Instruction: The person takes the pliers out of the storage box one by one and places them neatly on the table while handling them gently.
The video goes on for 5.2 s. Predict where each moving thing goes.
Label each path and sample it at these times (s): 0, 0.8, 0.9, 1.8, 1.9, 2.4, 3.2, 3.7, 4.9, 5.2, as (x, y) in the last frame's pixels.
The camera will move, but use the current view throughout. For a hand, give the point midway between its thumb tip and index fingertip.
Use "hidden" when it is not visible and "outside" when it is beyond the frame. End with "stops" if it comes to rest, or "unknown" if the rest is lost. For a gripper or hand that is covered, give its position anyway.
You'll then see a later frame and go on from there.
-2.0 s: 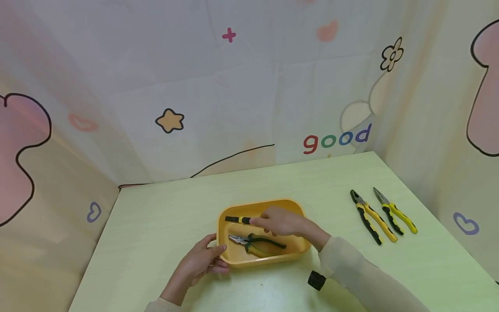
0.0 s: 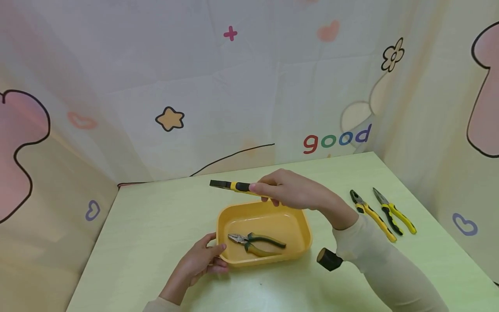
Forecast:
yellow and black combination pliers: (246, 187) (246, 183) (246, 185) (239, 190) (239, 191) (245, 190) (262, 184) (271, 182) (288, 178) (292, 178)
right hand: (260, 195) (258, 190) (257, 191) (248, 191) (248, 192) (253, 191) (268, 186) (277, 184) (292, 181) (296, 180)

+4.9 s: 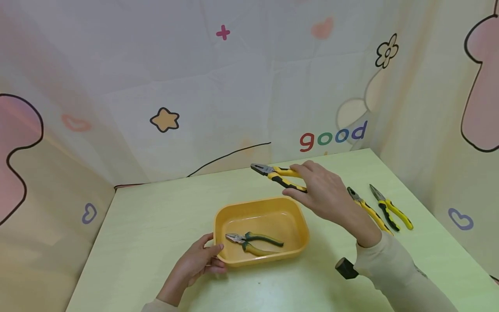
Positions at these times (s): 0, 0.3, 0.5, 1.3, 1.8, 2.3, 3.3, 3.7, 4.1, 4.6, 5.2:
yellow and black combination pliers: (284, 177) (288, 177) (290, 175) (304, 173) (312, 171) (324, 168) (341, 168) (347, 167) (352, 168) (359, 166) (359, 165)
right hand: (287, 180) (291, 179) (294, 178) (307, 175) (316, 174) (327, 172) (341, 172) (347, 172) (352, 173) (358, 172) (358, 171)

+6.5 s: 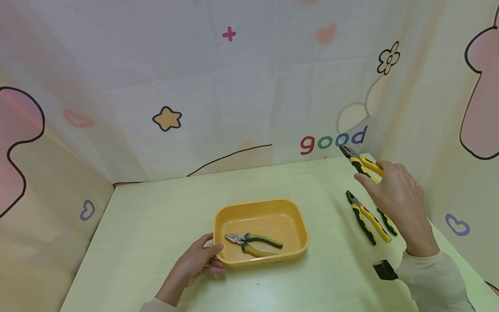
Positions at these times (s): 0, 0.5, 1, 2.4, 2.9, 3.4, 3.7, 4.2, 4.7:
yellow and black combination pliers: (363, 165) (362, 166) (358, 173) (350, 191) (349, 196) (347, 201) (347, 202) (345, 205) (343, 208)
right hand: (361, 169) (361, 171) (356, 177) (348, 192) (346, 198) (345, 202) (344, 203) (341, 207) (340, 209)

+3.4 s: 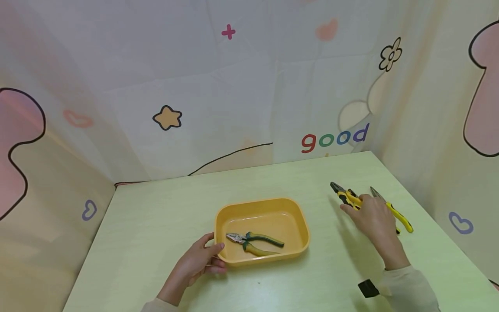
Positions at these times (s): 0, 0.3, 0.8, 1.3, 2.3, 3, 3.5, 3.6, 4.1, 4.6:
yellow and black combination pliers: (349, 199) (348, 201) (347, 204) (344, 207) (344, 211) stops
right hand: (346, 201) (346, 202) (343, 205) (342, 208) (342, 210) stops

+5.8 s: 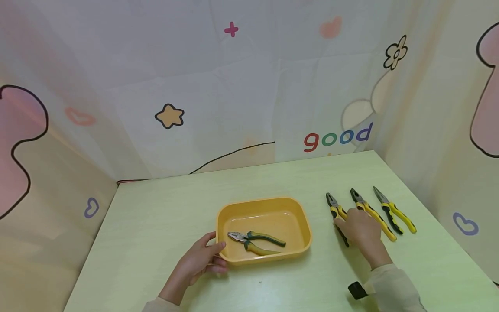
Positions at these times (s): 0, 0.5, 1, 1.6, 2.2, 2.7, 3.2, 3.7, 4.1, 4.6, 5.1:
right hand: (338, 221) (338, 220) (338, 220) (339, 219) (338, 216) (338, 211) (337, 203) (339, 196) (341, 190) (344, 183) (348, 174)

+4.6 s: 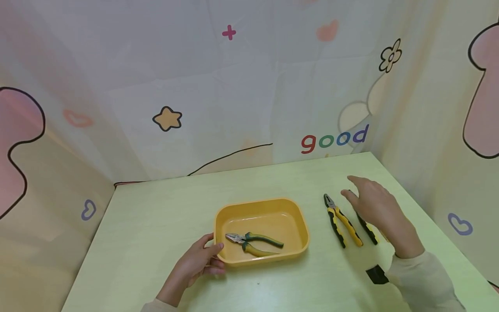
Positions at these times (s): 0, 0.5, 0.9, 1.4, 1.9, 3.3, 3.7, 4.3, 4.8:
right hand: (341, 184) (345, 175) (346, 168) (347, 157) (344, 153) (321, 169) (316, 170) (301, 172) (290, 175)

